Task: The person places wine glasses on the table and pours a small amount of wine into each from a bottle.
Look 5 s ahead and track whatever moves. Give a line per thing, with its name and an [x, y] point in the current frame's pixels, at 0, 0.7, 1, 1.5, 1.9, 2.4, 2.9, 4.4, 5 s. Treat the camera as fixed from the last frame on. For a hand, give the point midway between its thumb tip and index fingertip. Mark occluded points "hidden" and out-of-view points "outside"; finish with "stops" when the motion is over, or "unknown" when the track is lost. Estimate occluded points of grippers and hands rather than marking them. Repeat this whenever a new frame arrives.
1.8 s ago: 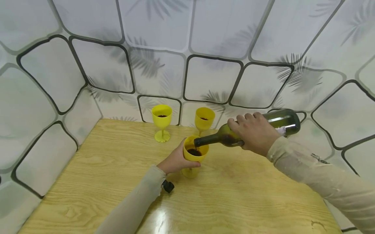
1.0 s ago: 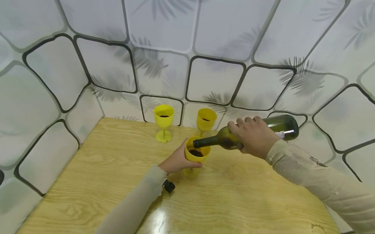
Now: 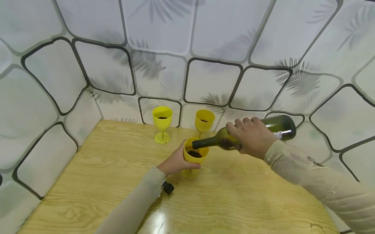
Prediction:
green glass wine bottle: [250, 134] [251, 132] [251, 132] [250, 132] [248, 130] [248, 128] [247, 127] [244, 124] [247, 129]
right hand: [236, 139] [237, 138] [236, 139] [235, 138] [234, 135] [234, 134] [232, 130] [231, 125] [232, 133]

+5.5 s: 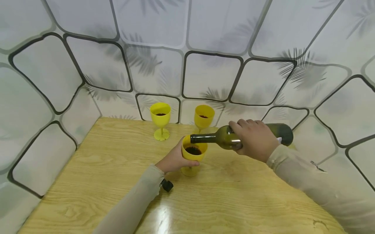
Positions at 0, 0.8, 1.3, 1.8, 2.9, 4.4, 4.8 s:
green glass wine bottle: [246, 136] [257, 137] [271, 145] [277, 147] [284, 149] [281, 138] [284, 132]
right hand: [234, 138] [252, 135] [266, 140] [274, 142] [282, 144] [278, 133] [283, 130]

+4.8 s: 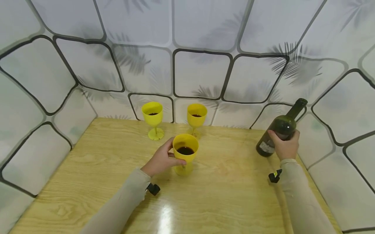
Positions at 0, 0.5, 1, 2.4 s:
green glass wine bottle: [279, 130] [280, 129] [280, 128] [273, 123]
yellow plastic wine glass: [185, 152] [191, 151] [216, 146] [234, 121]
left hand: [186, 150] [192, 149] [216, 142] [225, 121]
right hand: [278, 127] [278, 127] [279, 127] [267, 129]

